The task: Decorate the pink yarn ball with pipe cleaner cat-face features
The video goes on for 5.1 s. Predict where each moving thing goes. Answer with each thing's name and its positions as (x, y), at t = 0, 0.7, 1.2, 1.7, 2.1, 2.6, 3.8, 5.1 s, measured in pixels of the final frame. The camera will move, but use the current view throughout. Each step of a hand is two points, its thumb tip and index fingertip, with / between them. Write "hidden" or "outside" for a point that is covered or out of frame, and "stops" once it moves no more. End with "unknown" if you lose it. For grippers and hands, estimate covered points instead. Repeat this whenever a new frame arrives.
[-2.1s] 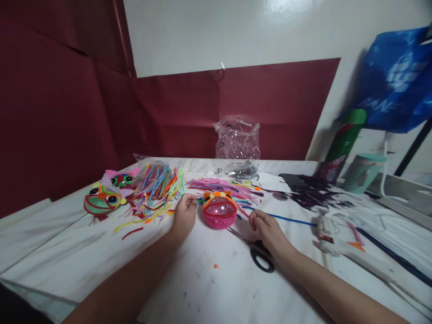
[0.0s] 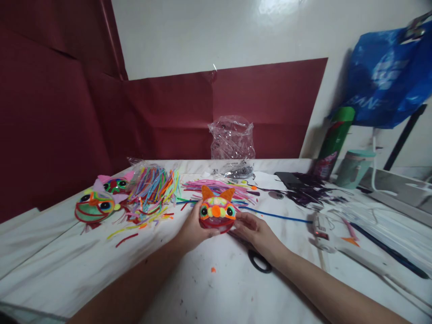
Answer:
pink yarn ball with cat face and orange ears: (217, 213) (207, 205) (187, 203) (188, 198) (189, 193) (190, 194) (220, 213) (223, 215)
black-handled scissors: (259, 259) (259, 259) (259, 259) (259, 259) (259, 259) (250, 232) (275, 235) (275, 235)
left hand: (221, 233)/(207, 199) (208, 216)/(198, 192) (168, 204)/(184, 193) unknown
right hand: (234, 224)/(232, 218) (234, 233)/(225, 222) (241, 224)/(233, 222) (237, 225)/(231, 225) (241, 236)/(243, 235) (254, 230)/(250, 233) (233, 222)/(230, 206) (231, 227)/(228, 220)

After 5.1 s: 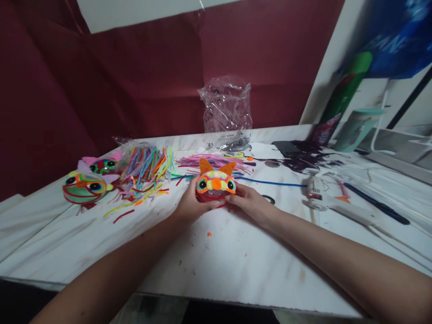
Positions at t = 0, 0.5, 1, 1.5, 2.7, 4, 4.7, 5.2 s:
left hand: (219, 202)/(205, 175) (219, 198)/(204, 175) (219, 196)/(205, 173) (217, 194)/(204, 174) (218, 205)/(214, 186) (220, 212)/(216, 184) (217, 208)/(208, 178) (217, 206)/(207, 178)
right hand: (223, 196)/(221, 190) (223, 195)/(223, 191) (224, 192)/(223, 189) (227, 185)/(228, 193) (222, 202)/(221, 196) unknown

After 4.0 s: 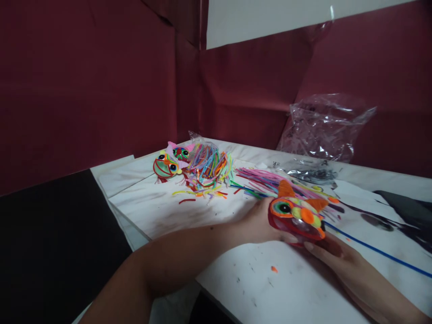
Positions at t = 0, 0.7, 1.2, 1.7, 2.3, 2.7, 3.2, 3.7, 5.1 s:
left hand: (306, 248)/(302, 212) (300, 240)/(289, 200) (296, 237)/(283, 198) (301, 243)/(286, 200) (303, 246)/(286, 199) (301, 247)/(286, 199) (300, 244)/(285, 199) (301, 247)/(286, 200) (303, 242)/(279, 193)

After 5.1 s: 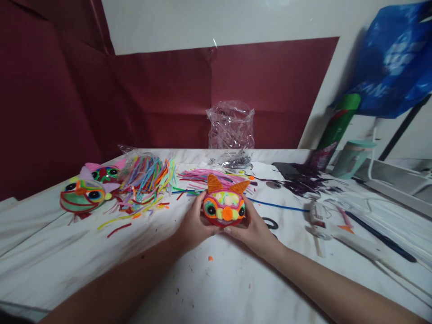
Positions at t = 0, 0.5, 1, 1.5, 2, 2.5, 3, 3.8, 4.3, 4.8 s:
left hand: (225, 228)/(207, 191) (223, 229)/(208, 191) (224, 229)/(209, 192) (225, 231)/(212, 194) (226, 231)/(210, 193) (226, 229)/(213, 195) (212, 208)/(211, 202) (150, 217)/(149, 204) (124, 197)/(123, 193) (120, 192)/(120, 194)
right hand: (224, 227)/(236, 192) (225, 224)/(231, 195) (225, 226)/(231, 198) (225, 226)/(229, 200) (225, 224)/(230, 200) (226, 221)/(231, 203) (226, 221)/(229, 204) (226, 220)/(227, 207) (226, 219)/(226, 205) (226, 218)/(227, 202)

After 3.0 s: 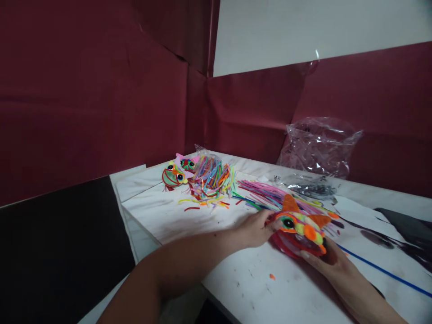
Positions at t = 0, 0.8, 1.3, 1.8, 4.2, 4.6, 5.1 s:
pink yarn ball with cat face and orange ears: (300, 234) (293, 230) stops
left hand: (284, 222)/(278, 216) (214, 205)/(214, 195) (197, 182)/(196, 178) (197, 177)/(195, 179) (189, 196)/(188, 195) (193, 201)/(192, 202) (193, 194)/(193, 194)

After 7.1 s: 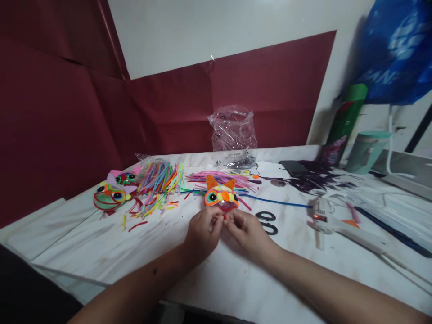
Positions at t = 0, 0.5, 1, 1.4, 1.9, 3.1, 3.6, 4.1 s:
short red pipe cleaner piece: (225, 218) (232, 210) (229, 205) (229, 210) (229, 211) (231, 221) stops
left hand: (218, 216)/(222, 216) (207, 199)/(206, 191) (227, 201)/(212, 179) (225, 208)/(211, 182) (225, 208)/(212, 183) (222, 223)/(225, 226) (229, 225)/(231, 229) (228, 222)/(227, 229)
right hand: (224, 220)/(234, 229) (230, 208)/(238, 216) (229, 207)/(236, 215) (230, 206)/(235, 216) (231, 210)/(235, 216) (234, 226)/(234, 225) unknown

